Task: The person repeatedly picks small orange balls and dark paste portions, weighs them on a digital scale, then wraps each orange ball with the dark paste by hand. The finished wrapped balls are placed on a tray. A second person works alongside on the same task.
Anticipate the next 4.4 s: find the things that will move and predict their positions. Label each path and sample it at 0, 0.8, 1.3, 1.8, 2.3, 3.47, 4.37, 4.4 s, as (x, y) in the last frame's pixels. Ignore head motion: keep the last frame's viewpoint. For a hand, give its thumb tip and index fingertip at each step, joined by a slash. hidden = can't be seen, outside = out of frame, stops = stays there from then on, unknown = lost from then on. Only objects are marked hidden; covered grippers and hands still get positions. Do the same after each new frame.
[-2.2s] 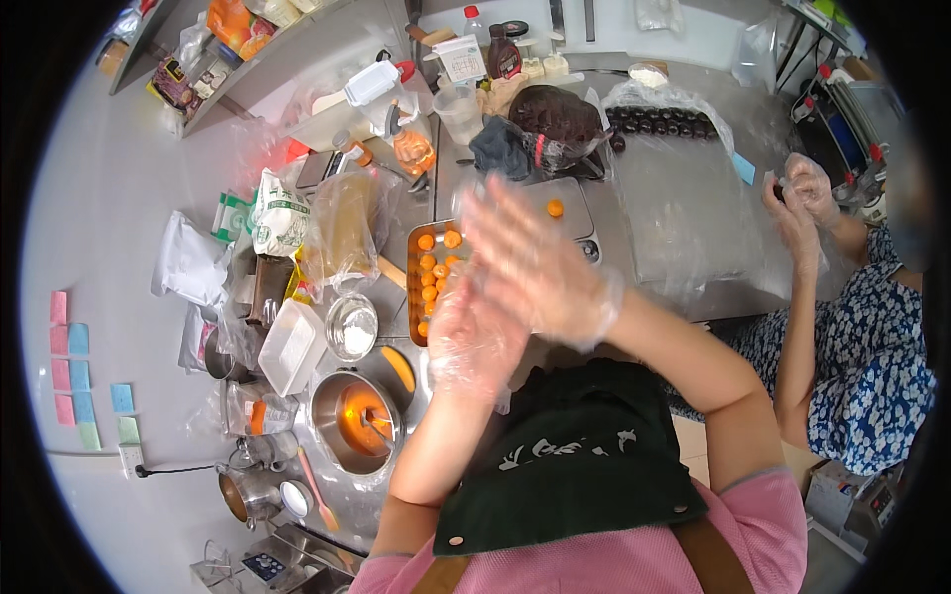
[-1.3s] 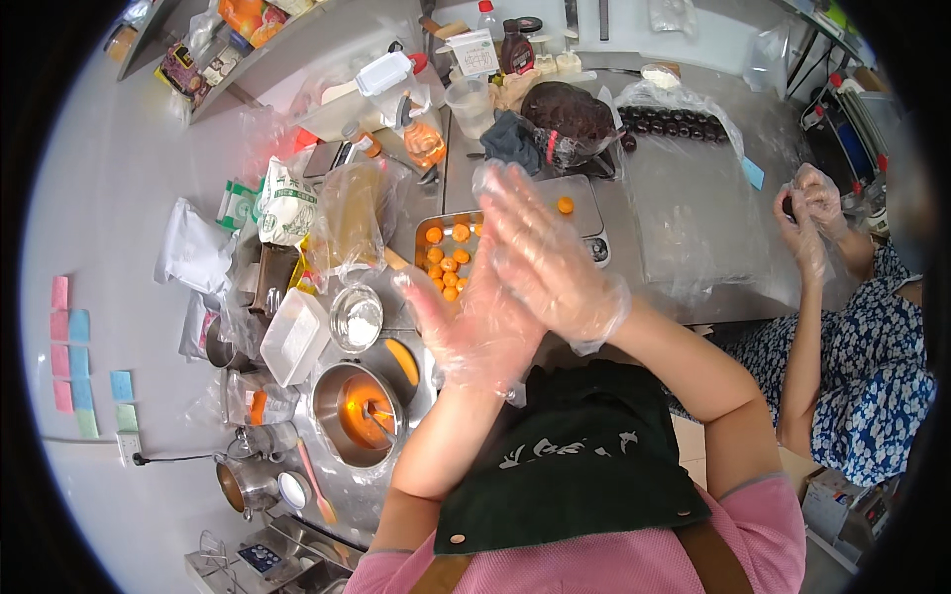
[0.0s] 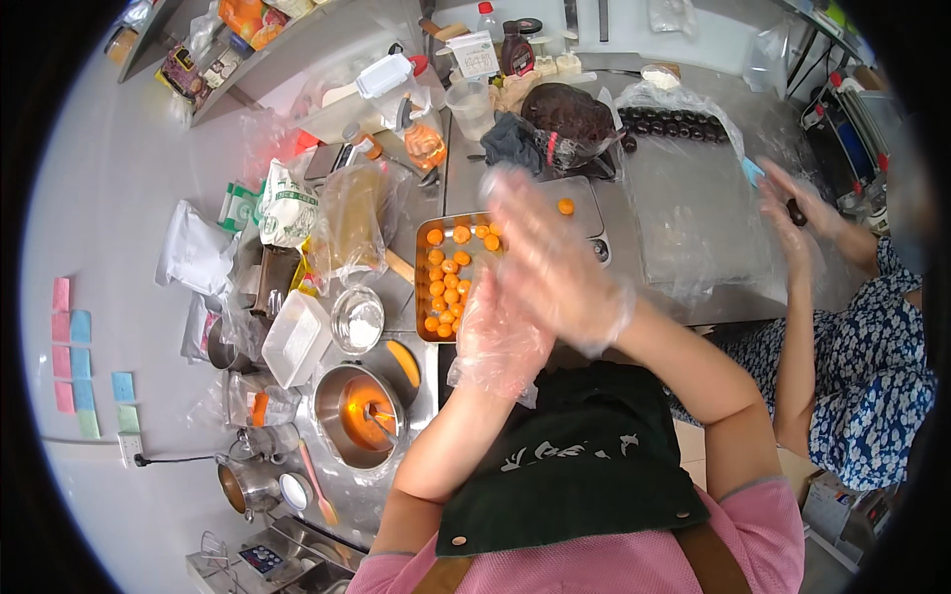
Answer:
dark paste portion: hidden (522, 317) (545, 282) (534, 295) (543, 298) (546, 291) stops
left hand: (484, 270)/(518, 224) (466, 274)/(511, 236) (465, 266)/(518, 231) (494, 260)/(541, 233) (504, 262)/(558, 231) unknown
right hand: (497, 278)/(480, 211) (497, 320)/(463, 254) (554, 270)/(546, 195) (584, 317)/(568, 248) (553, 376)/(544, 326) (553, 368)/(544, 313) (562, 360)/(560, 305) (562, 359)/(560, 305)

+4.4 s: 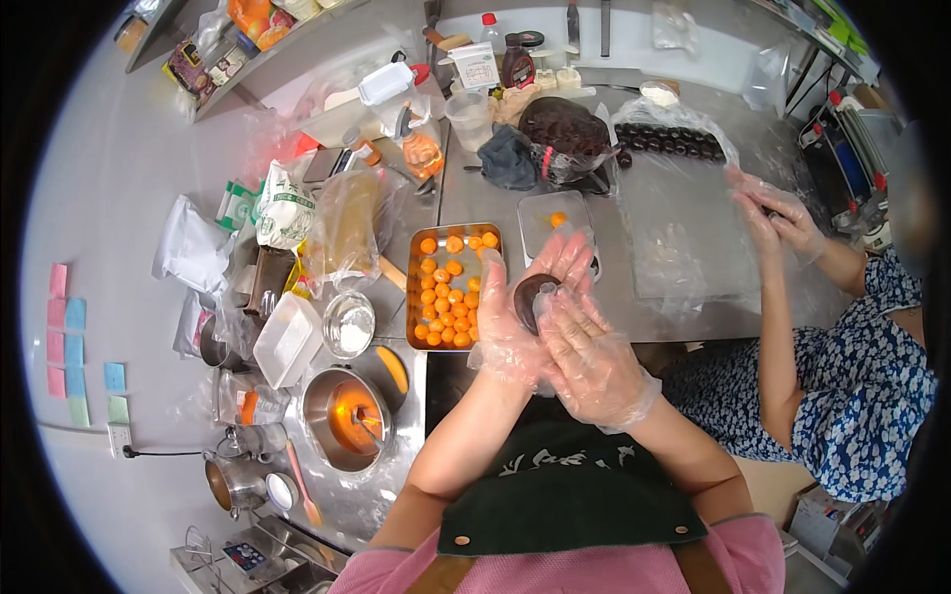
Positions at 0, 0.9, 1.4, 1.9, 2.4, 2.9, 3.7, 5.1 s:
dark paste portion: (538, 301) (474, 314) (487, 296) (494, 286) (490, 291) (473, 330) (486, 308) (604, 365)
small orange ball: (557, 220) (557, 220) (557, 220) (557, 220) (557, 220) (557, 222) (496, 295) (606, 368)
left hand: (484, 256)/(563, 237) (423, 288)/(490, 268) (439, 275)/(495, 248) (448, 263)/(504, 238) (442, 268)/(495, 244) (426, 316)/(476, 295) (444, 288)/(490, 269) (608, 360)/(610, 343)
right hand: (548, 366)/(548, 313) (564, 225)/(565, 209) (504, 349)/(486, 309) (514, 340)/(498, 285) (526, 322)/(514, 291) (560, 231)/(557, 216) (505, 308)/(497, 286) (597, 405)/(582, 336)

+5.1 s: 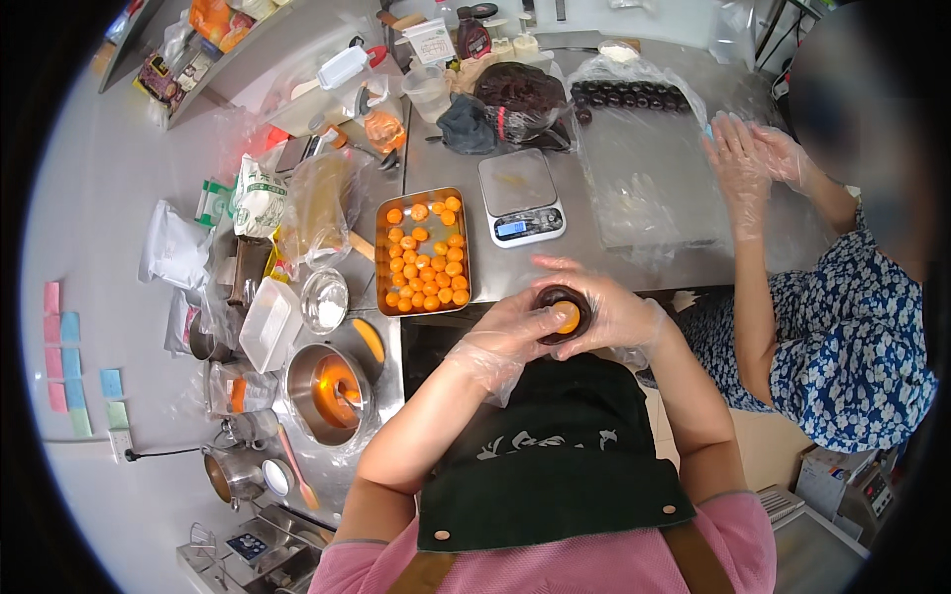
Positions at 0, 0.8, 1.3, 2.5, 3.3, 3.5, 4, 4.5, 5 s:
dark paste portion: (562, 313) (563, 291) (562, 306) (560, 310) (553, 316) (551, 311) (547, 318) (540, 311) (539, 300)
small orange ball: (565, 316) (571, 294) (568, 310) (568, 312) (563, 321) (560, 315) (555, 323) (544, 318) (548, 310)
left hand: (561, 305)/(569, 291) (567, 279)/(571, 278) (569, 297)/(572, 292) (563, 307)/(570, 301) (559, 316)/(568, 308) (559, 311)/(568, 304) (554, 318)/(561, 308) (540, 311)/(548, 302) (544, 299)/(546, 289)
right hand: (560, 356)/(537, 284) (549, 326)/(545, 266) (542, 336)/(541, 281) (533, 345)/(541, 283) (535, 347)/(538, 291) (532, 344)/(537, 286) (534, 336)/(530, 287) (526, 332)/(523, 290) (518, 321)/(521, 273)

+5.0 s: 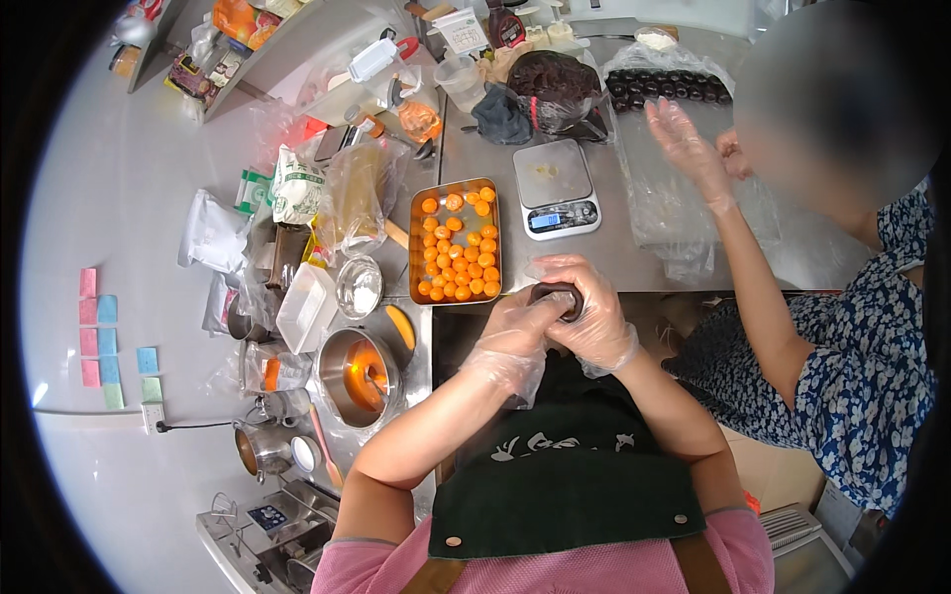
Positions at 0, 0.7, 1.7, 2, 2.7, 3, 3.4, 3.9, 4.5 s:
dark paste portion: (559, 301) (567, 298) (570, 290) (570, 289) (562, 301) (560, 311) (557, 318) (549, 330) (560, 325)
small orange ball: (566, 313) (572, 301) (577, 291) (574, 290) (565, 301) (561, 311) (561, 321) hidden hidden
left hand: (562, 302)/(568, 290) (560, 294)/(579, 292) (571, 284)/(577, 276) (566, 278)/(575, 276) (538, 293)/(567, 278) (531, 296)/(567, 289) (528, 299)/(568, 299) (520, 306)/(568, 301) (535, 309)/(573, 325)
right hand: (536, 321)/(540, 273) (545, 317)/(551, 274) (552, 305)/(556, 252) (548, 302)/(553, 254) (530, 331)/(534, 279) (532, 337)/(541, 273) (528, 339)/(539, 298) (524, 348)/(528, 301) (531, 342)/(529, 310)

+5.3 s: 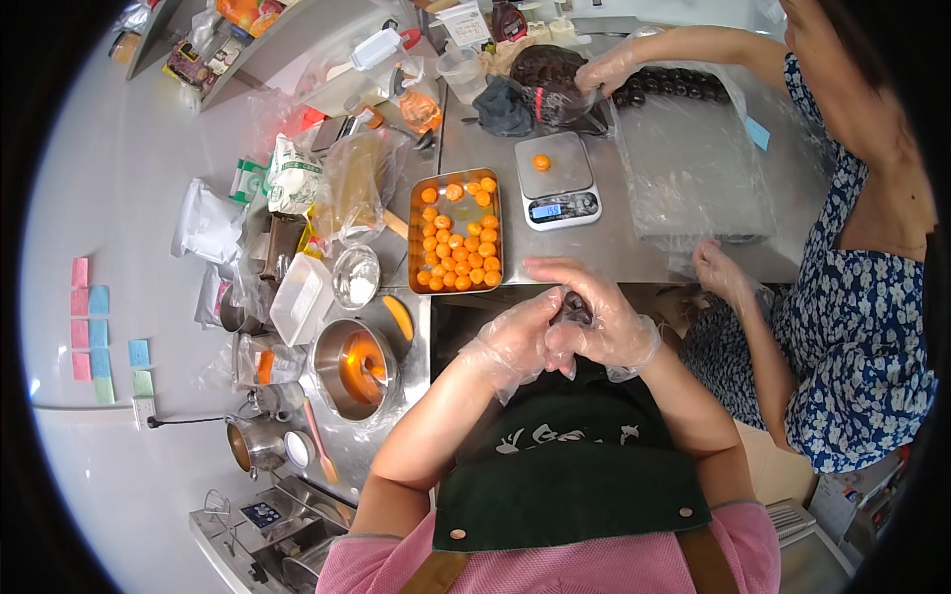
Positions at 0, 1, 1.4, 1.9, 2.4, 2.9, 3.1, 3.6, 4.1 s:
dark paste portion: (572, 310) (564, 301) (567, 293) (564, 296) (567, 293) (562, 281) (560, 288) hidden hidden
left hand: (557, 303)/(580, 319) (523, 273)/(582, 306) (535, 285)/(580, 292) (542, 278)/(580, 284) (557, 285)/(579, 274) (555, 286)/(563, 265) (553, 279)/(563, 266) (560, 275)/(585, 281) (559, 273)/(580, 276)
right hand: (553, 323)/(537, 269) (542, 298)/(530, 260) (582, 257)/(537, 253) (564, 264)/(534, 258) (579, 244)/(552, 229) (573, 249)/(557, 226) (565, 266)/(548, 238) (560, 274)/(553, 238) (566, 275)/(561, 241)

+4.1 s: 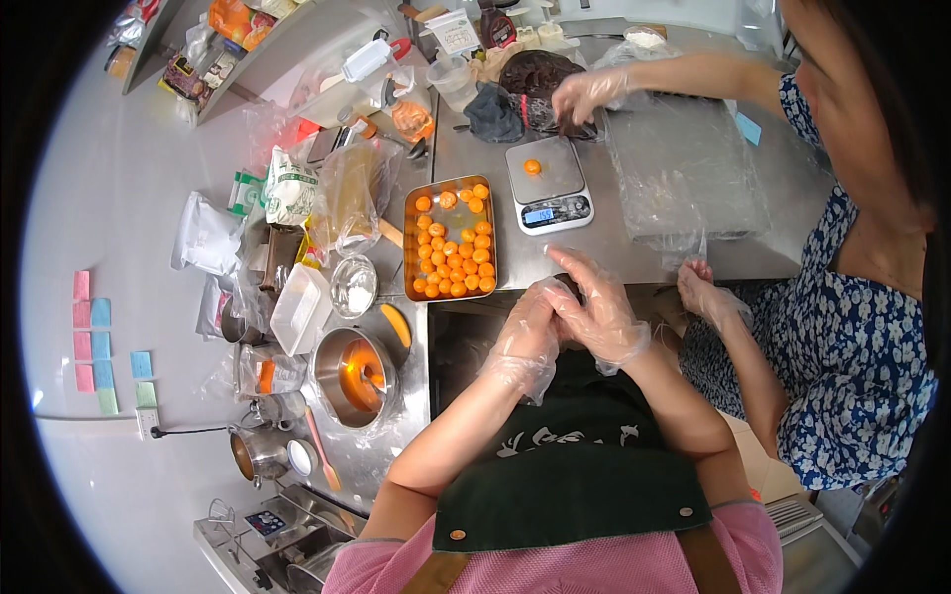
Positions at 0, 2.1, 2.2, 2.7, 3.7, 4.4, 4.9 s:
left hand: (549, 285)/(572, 286) (498, 273)/(535, 229) (492, 276)/(529, 228) (498, 274)/(543, 233) (470, 262)/(525, 225) (521, 271)/(571, 243) (499, 269)/(543, 231)
right hand: (557, 286)/(551, 252) (503, 331)/(482, 269) (494, 352)/(471, 290) (492, 338)/(476, 275) (523, 309)/(508, 233) (493, 381)/(461, 318) (503, 375)/(475, 311)

